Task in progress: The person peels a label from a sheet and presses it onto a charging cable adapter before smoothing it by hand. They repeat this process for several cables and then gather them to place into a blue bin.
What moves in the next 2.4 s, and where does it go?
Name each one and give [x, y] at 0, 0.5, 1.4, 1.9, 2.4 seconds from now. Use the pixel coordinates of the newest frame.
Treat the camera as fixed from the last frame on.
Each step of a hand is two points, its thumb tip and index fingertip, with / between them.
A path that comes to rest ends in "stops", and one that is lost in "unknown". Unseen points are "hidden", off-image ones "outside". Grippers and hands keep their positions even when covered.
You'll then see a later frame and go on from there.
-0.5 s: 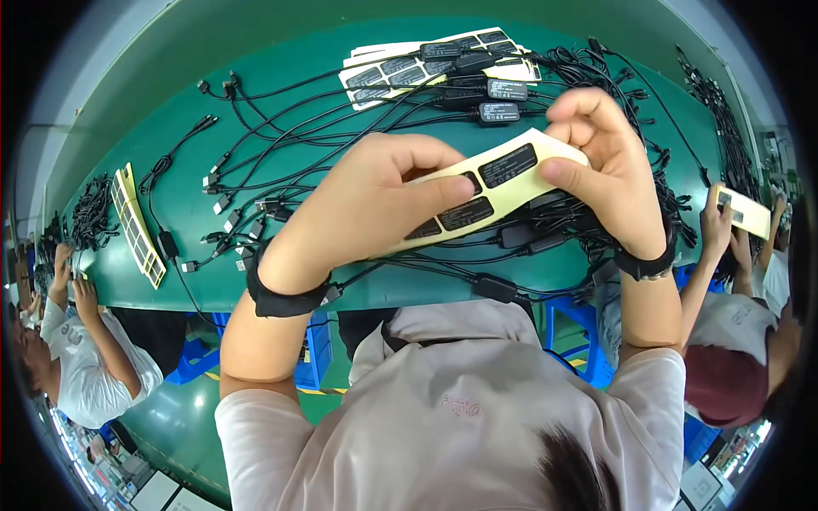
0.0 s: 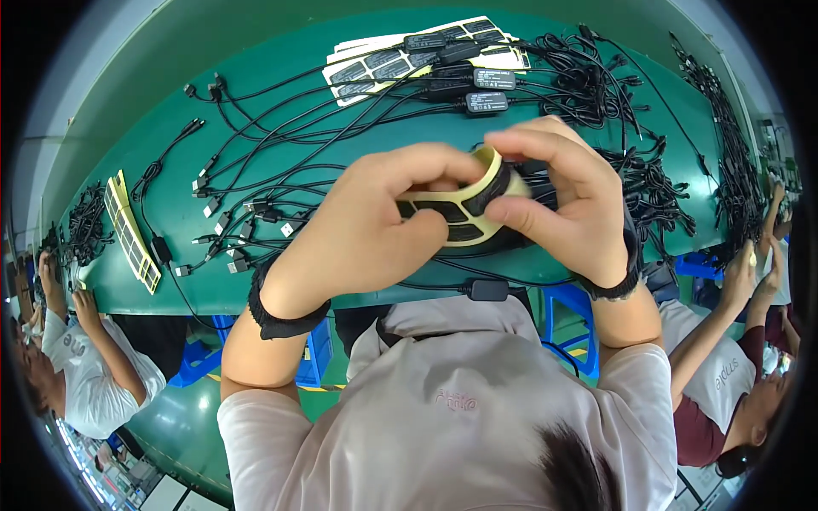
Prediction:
yellow label sheet: [463, 211] [471, 226] [407, 355] [274, 308] [362, 195]
black adhesive label: [491, 190] [482, 176] [531, 70] [586, 47] hidden
black charging cable with adapter: hidden hidden [547, 155] [563, 128] hidden
left hand: [452, 204]/[482, 179] [469, 182]/[460, 177] [416, 299]/[408, 290] [254, 223]/[280, 197] [360, 69]/[378, 94]
right hand: [492, 200]/[496, 145] [494, 194]/[491, 161] [563, 166]/[548, 85] [575, 136]/[574, 74] unknown

